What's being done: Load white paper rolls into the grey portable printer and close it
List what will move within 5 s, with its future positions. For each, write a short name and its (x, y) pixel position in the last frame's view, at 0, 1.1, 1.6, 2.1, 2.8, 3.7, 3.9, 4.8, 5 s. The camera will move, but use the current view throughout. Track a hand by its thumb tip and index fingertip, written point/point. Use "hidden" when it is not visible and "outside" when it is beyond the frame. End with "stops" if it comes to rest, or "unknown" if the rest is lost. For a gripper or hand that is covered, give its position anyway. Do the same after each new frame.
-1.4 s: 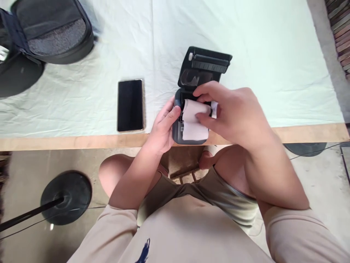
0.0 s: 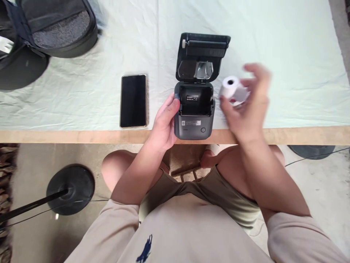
grey portable printer: (195, 103) (196, 106) (196, 111) (196, 113) (198, 112) (199, 107) (198, 107) (197, 104) (197, 104)
thick white paper roll with narrow core: (232, 89) (196, 113) (197, 129) (196, 130) (197, 129) (201, 112) (204, 111) (223, 101) (223, 101)
left hand: (179, 94)/(184, 96) (199, 113)/(190, 97) (198, 113)/(188, 93) (191, 101)/(191, 96) (176, 96)/(188, 98) (189, 102)/(194, 96) (188, 102)/(195, 96) (182, 97)/(192, 97) (182, 98)/(192, 98)
right hand: (219, 100)/(224, 78) (208, 119)/(211, 109) (209, 104)/(208, 83) (201, 114)/(204, 86) (205, 128)/(209, 83) (205, 114)/(198, 102) (207, 117)/(205, 99) (234, 102)/(241, 83) (243, 93)/(256, 75)

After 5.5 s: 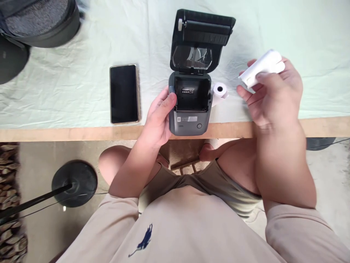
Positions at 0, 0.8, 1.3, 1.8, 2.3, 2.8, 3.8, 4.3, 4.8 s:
grey portable printer: (191, 96) (189, 98) (189, 97) (188, 97) (190, 98) (191, 99) (191, 110) (193, 118) (192, 108)
thin white paper roll with wide core: (261, 70) (189, 98) (186, 105) (185, 108) (188, 108) (191, 107) (186, 137) (180, 149) (186, 131)
left hand: (174, 90)/(181, 89) (180, 93)/(186, 88) (191, 105)/(183, 93) (191, 110)/(182, 93) (192, 116)/(181, 87) (193, 117)/(182, 88) (188, 104)/(186, 97) (175, 111)/(186, 109) (166, 89)/(180, 92)
right hand: (247, 80)/(268, 55) (202, 101)/(197, 101) (196, 112)/(192, 113) (200, 118)/(196, 121) (203, 107)/(199, 111) (220, 79)/(223, 22) (206, 112)/(202, 90) (198, 130)/(206, 85) (200, 123)/(205, 84)

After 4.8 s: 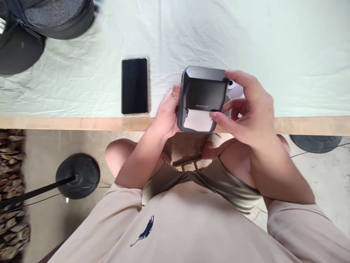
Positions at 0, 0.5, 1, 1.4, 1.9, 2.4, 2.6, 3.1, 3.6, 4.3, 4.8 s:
grey portable printer: (202, 99) (206, 94) (208, 97) (198, 87) (199, 86) (200, 87) (200, 88) (201, 87) (203, 90) stops
thin white paper roll with wide core: (198, 120) (207, 100) (209, 105) (312, 58) (257, 76) (258, 74) stops
thick white paper roll with narrow core: (234, 88) (234, 88) (234, 88) (234, 88) (234, 88) (234, 88) (234, 88) (229, 89) (225, 85) (214, 87) (208, 99)
left hand: (177, 81)/(191, 84) (189, 81)/(203, 88) (196, 90)/(201, 92) (179, 77)/(197, 81) (177, 75)/(195, 80) (176, 77)/(196, 82) (170, 79)/(193, 82) (178, 76)/(198, 81) (192, 82)/(198, 85) (198, 86)/(202, 85) (206, 100)/(199, 86)
right hand: (210, 115)/(218, 74) (242, 86)/(254, 88) (214, 106)/(205, 88) (302, 61)/(302, 49) (245, 90)/(257, 66) (245, 85)/(262, 58) (259, 82)/(275, 52) (219, 95)/(220, 80) (220, 97)/(226, 77) (214, 91)/(212, 88) (206, 114)/(206, 116)

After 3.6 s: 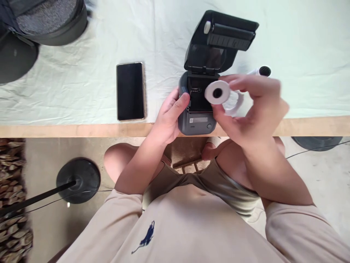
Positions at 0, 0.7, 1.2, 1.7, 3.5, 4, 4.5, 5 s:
grey portable printer: (200, 95) (201, 97) (202, 96) (203, 98) (202, 104) (203, 103) (199, 99) (199, 97)
thick white paper roll with narrow core: (220, 94) (210, 94) (204, 106) (203, 108) (200, 122) (202, 122) (197, 119) (195, 116)
left hand: (187, 88)/(194, 91) (193, 92)/(198, 90) (202, 106)/(195, 91) (204, 118)/(191, 84) unknown
right hand: (216, 103)/(221, 85) (211, 97)/(208, 93) (203, 120)/(203, 122) (248, 92)/(263, 43) (210, 100)/(211, 70) (217, 102)/(214, 69) (210, 103)/(212, 54) (207, 103)/(222, 54)

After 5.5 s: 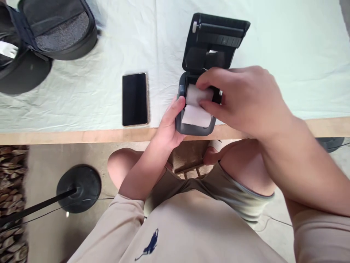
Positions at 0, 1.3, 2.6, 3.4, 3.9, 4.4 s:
grey portable printer: (199, 96) (193, 94) (199, 94) (197, 95) (201, 102) (197, 105)
thin white paper roll with wide core: (0, 0) (0, 0) (199, 92) (197, 103) (201, 119) (196, 124)
thick white paper roll with narrow core: (199, 99) (224, 97) stops
left hand: (175, 93)/(186, 89) (167, 89)/(186, 85) (187, 91)/(192, 92) (196, 105)/(193, 96) (203, 121)/(191, 98) (173, 89)/(194, 95)
right hand: (207, 100)/(201, 90) (241, 92)/(257, 66) (210, 93)/(200, 98) (206, 106)/(206, 108) (224, 85)/(217, 59) (197, 109)/(190, 88)

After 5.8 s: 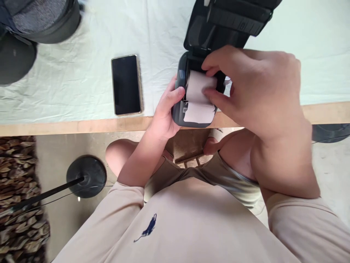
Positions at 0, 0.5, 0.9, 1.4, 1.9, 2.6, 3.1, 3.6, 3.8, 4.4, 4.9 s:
grey portable printer: (199, 82) (192, 79) (191, 77) (188, 75) (185, 73) (193, 76) (192, 77) (196, 86) (196, 87) stops
thin white paper roll with wide core: (201, 89) (257, 31) (265, 44) (252, 53) stops
thick white paper roll with narrow core: (221, 79) (221, 79) (221, 79) (218, 75) (244, 60) (196, 73) (190, 88) (194, 106) (193, 109) (192, 109) (191, 113)
left hand: (182, 77)/(189, 74) (169, 71)/(186, 80) (164, 70)/(185, 77) (157, 73)/(180, 71) (155, 73)/(178, 64) (181, 75)/(185, 70) (192, 92)/(187, 78) (193, 94)/(186, 75) (196, 97)/(189, 74) (173, 71)/(190, 81) (166, 73)/(183, 77)
right hand: (214, 90)/(203, 72) (261, 45)/outside (244, 61)/(258, 47) (211, 86)/(208, 67) (237, 72)/(232, 53) (209, 76)/(203, 76) (217, 87)/(215, 75) (217, 67)/(213, 39) (200, 89)/(204, 52) (197, 92)/(203, 56) (206, 104)/(205, 49)

